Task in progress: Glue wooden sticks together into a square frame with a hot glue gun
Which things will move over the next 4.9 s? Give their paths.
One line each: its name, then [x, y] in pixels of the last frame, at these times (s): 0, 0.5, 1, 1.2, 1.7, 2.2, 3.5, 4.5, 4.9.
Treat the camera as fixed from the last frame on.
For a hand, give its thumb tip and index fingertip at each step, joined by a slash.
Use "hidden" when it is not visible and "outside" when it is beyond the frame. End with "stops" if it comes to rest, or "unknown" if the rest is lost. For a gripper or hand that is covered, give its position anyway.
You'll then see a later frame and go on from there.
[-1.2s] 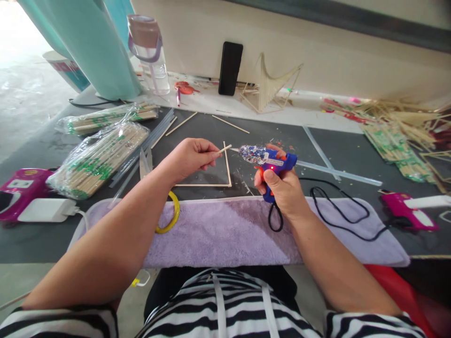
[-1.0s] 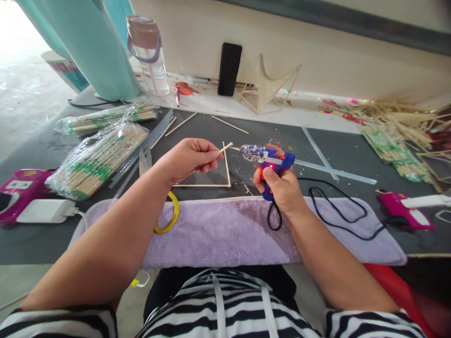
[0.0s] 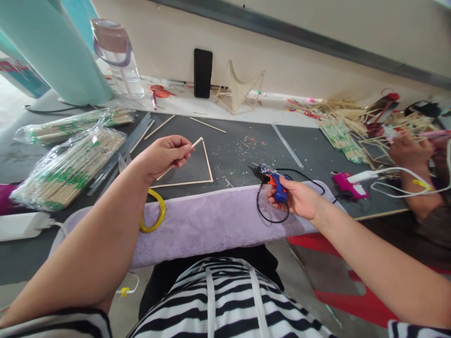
thin wooden stick: [182, 156] [176, 147] [175, 143] [177, 145] stops
left hand: [195, 149]/[190, 152] [192, 145]/[188, 147] [189, 143]/[189, 144] [190, 144]/[191, 145] stops
right hand: [277, 179]/[270, 186] [231, 165]/[228, 165] [209, 144]/[208, 145] [207, 147]/[206, 147] [207, 148]/[206, 148] [206, 148]/[206, 148] [206, 148]/[206, 147] [205, 148]/[205, 145] [205, 148]/[205, 141]

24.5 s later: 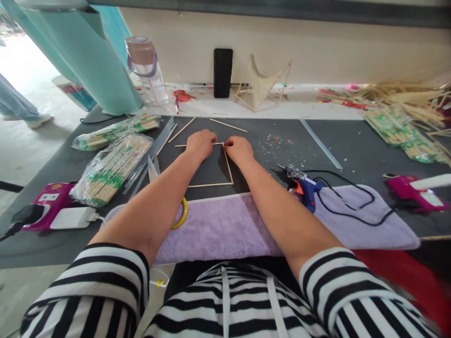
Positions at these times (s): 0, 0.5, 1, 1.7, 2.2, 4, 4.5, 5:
scissors with yellow and red handles: [163, 192] [163, 192] [163, 192] [163, 192] [163, 192] [163, 192] [143, 171] [125, 163]
left hand: [210, 142]/[214, 144] [211, 143]/[213, 144] [211, 143]/[213, 144] [211, 143]/[214, 144] [211, 143]/[214, 144] [157, 177]/[148, 161] [140, 153]/[134, 148] [141, 131]/[142, 125]

